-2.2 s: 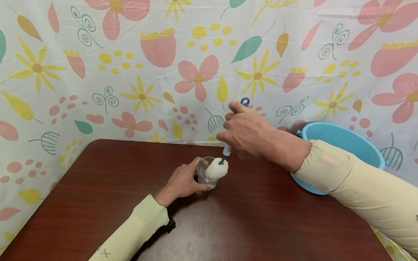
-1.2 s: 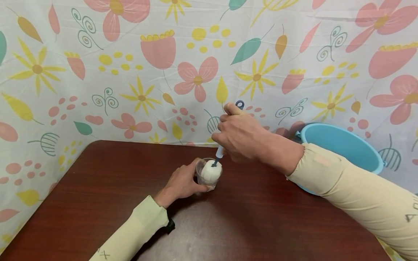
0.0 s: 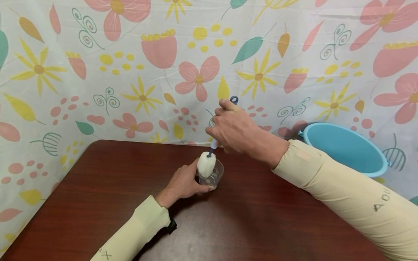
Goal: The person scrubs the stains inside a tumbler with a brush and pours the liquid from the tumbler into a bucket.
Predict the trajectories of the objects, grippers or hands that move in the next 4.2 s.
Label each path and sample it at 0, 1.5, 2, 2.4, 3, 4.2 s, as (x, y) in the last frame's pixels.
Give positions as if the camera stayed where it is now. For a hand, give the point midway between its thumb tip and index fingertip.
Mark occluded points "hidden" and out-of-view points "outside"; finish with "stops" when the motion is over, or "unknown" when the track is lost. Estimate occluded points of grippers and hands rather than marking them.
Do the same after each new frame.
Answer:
sponge brush with pale blue handle: (217, 136) (231, 139) (233, 142) stops
right hand: (228, 137) (241, 133) (243, 137) (244, 143) (242, 145) (241, 145)

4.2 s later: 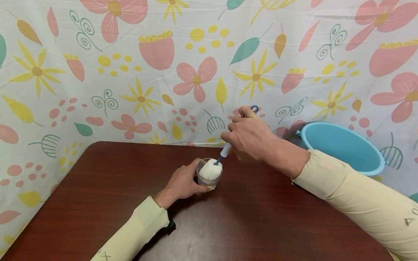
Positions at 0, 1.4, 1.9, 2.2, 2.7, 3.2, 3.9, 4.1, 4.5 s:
sponge brush with pale blue handle: (230, 144) (253, 166) (252, 171) (253, 173) (263, 182) (264, 188) (262, 192) (260, 192) (259, 193)
right hand: (239, 145) (264, 167) (263, 173) (264, 175) (274, 187) (275, 195) (273, 200) (272, 201) (271, 203)

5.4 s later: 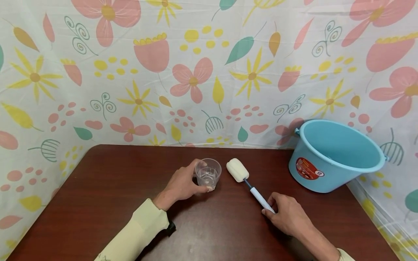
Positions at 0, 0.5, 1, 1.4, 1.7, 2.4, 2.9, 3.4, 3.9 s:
right hand: (273, 210) (273, 208) (282, 198) (295, 186) (315, 176) (355, 160) (382, 158) (395, 158) (392, 161)

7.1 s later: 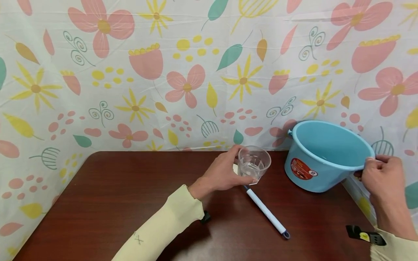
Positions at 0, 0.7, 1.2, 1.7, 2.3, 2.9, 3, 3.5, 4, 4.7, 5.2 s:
clear glass tumbler: (253, 165) (266, 158) (277, 151) (286, 147) (299, 143) (302, 140) (302, 139) (306, 137) (308, 137) (311, 136) (313, 136)
left hand: (258, 166) (272, 157) (280, 149) (290, 145) (304, 140) (309, 136) (309, 136) (313, 136) (315, 135) (318, 134) (320, 135)

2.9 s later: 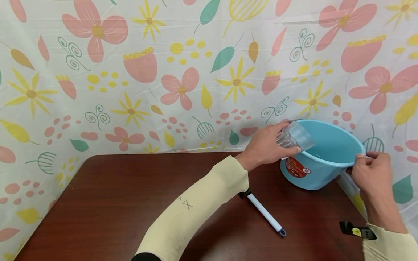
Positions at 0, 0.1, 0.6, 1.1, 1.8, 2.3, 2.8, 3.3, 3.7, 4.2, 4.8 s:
clear glass tumbler: (295, 138) (295, 138) (299, 136) (301, 136) (303, 135) (305, 135) (307, 136) (309, 136) (311, 136) stops
left hand: (301, 135) (301, 135) (305, 134) (307, 133) (310, 133) (311, 133) (313, 133) (316, 133) (317, 133) stops

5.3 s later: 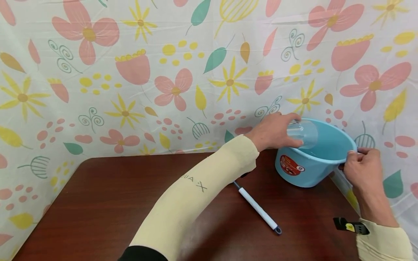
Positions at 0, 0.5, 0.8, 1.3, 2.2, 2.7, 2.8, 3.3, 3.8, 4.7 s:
clear glass tumbler: (302, 134) (296, 134) (287, 137) (278, 140) (256, 161) (226, 170) (221, 170) (204, 175) (197, 178) (197, 178)
left hand: (308, 132) (301, 133) (292, 134) (281, 140) (260, 161) (232, 170) (228, 172) (211, 176) (204, 179) (203, 178)

